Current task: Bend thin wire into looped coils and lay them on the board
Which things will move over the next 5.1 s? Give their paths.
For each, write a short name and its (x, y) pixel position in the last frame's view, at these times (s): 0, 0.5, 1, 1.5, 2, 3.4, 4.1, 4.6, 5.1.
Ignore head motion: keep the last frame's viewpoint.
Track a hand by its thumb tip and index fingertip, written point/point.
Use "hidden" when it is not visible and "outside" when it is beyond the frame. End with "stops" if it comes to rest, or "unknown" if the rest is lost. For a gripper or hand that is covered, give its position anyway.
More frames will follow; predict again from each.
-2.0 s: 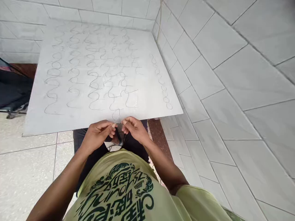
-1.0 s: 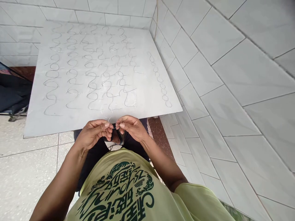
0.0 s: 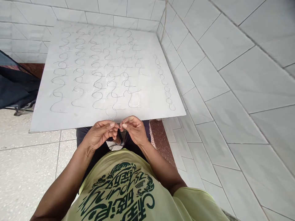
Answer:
thin curved wire: (115, 120) (115, 118) (116, 119) (117, 118) (116, 122) (116, 125) (117, 121) (118, 122) (122, 117)
left hand: (115, 125)/(117, 127) (115, 124)/(117, 127) (115, 125)/(117, 126) (117, 123)/(121, 123) (106, 113)/(110, 119) (112, 112)/(118, 117) (109, 108)/(117, 113) (108, 107)/(115, 112) (113, 112)/(118, 113)
right hand: (123, 125)/(125, 124) (120, 126)/(123, 124) (121, 127)/(124, 125) (122, 126)/(125, 125) (125, 130)/(126, 128) (126, 128)/(127, 127) (127, 124)/(127, 124) (127, 122)/(129, 123) (132, 119)/(134, 120)

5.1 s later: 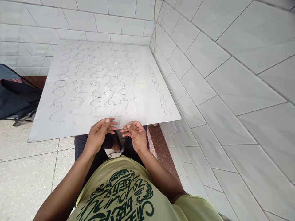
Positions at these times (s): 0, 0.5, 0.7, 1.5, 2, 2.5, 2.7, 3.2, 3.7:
thin curved wire: (119, 124) (120, 121) (121, 122) (144, 99) (146, 102) (145, 100) (145, 99) (146, 98) (145, 88)
left hand: (110, 119)/(115, 120) (113, 117)/(117, 119) (110, 117)/(112, 115) (88, 148)/(88, 148) stops
right hand: (128, 125)/(130, 126) (128, 126)/(128, 130) (134, 118)/(133, 121) (151, 97)/(152, 99) (155, 108)/(154, 108) (150, 106)/(149, 107) (149, 106)/(150, 106) (151, 105)/(150, 106) (149, 95)/(148, 97)

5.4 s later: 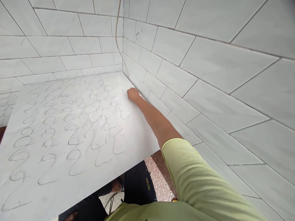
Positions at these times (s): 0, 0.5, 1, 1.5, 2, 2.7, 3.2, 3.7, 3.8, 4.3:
thin curved wire: (126, 91) (126, 91) (125, 107) (102, 196) (95, 218) (96, 205) (97, 203) (96, 193) (96, 193) (92, 207)
right hand: (130, 96)/(129, 94) (130, 93)/(128, 92) (128, 111)/(128, 112) (106, 181)/(112, 181) (116, 178)/(118, 184) (109, 195)/(117, 203) (114, 189)/(114, 193) (107, 185)/(112, 190) (108, 182)/(111, 191) (109, 181)/(108, 189)

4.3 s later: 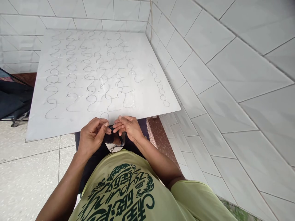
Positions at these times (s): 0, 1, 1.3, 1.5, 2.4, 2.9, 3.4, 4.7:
thin curved wire: (106, 118) (107, 120) (106, 122) (107, 126) (109, 130) (116, 120) (114, 121) (113, 113)
left hand: (109, 126)/(109, 124) (101, 118)/(104, 118) (98, 114)/(99, 123) (96, 114)/(93, 123) (108, 127)/(109, 124) (113, 125)/(116, 122) (115, 123)/(115, 121) (118, 123)/(117, 122)
right hand: (118, 115)/(115, 123) (116, 124)/(116, 130) (116, 127)/(116, 132) (118, 127)/(117, 132) (116, 129)/(115, 134) (124, 120)/(121, 125) (120, 126)/(119, 131) (123, 117)/(122, 125)

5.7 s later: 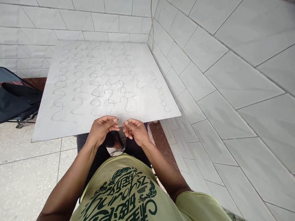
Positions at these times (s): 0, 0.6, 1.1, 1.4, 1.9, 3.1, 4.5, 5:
thin curved wire: (119, 121) (135, 97) (141, 91) stops
thin curved wire: (152, 74) (152, 74) (152, 74) (152, 74) (152, 74) (154, 66) (134, 132) (133, 124)
left hand: (118, 120)/(117, 119) (116, 121)/(117, 119) (108, 141)/(108, 140) (108, 143)/(107, 141) (104, 145)/(104, 144) (107, 143)/(109, 144) (134, 122)/(134, 129) (131, 124)/(133, 134)
right hand: (125, 121)/(123, 126) (142, 100)/(141, 103) (146, 95)/(146, 96) (143, 93)/(144, 95) (152, 96)/(148, 93) (157, 68)/(154, 69) (136, 126)/(130, 120) (142, 120)/(136, 120)

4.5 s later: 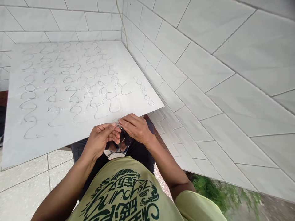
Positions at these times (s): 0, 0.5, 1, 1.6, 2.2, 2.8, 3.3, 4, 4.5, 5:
thin curved wire: (121, 133) (118, 126) (115, 122) (111, 123) (113, 126) (112, 127) (108, 127) (108, 138) (106, 135) (106, 135)
left hand: (118, 124)/(120, 131) (116, 126)/(120, 135) (112, 124)/(109, 124) (114, 128)/(116, 127) (114, 131)/(116, 130) (110, 126)/(111, 126) (101, 123)/(105, 123) (103, 127)/(105, 127) (106, 132)/(106, 130) (98, 125)/(104, 126)
right hand: (121, 127)/(115, 122) (126, 119)/(120, 121) (121, 123)/(120, 130) (122, 120)/(119, 125) (120, 119)/(119, 125) (116, 126)/(115, 130) (114, 127)/(115, 133) (114, 129)/(116, 134) (111, 131)/(111, 136) (114, 129)/(113, 134)

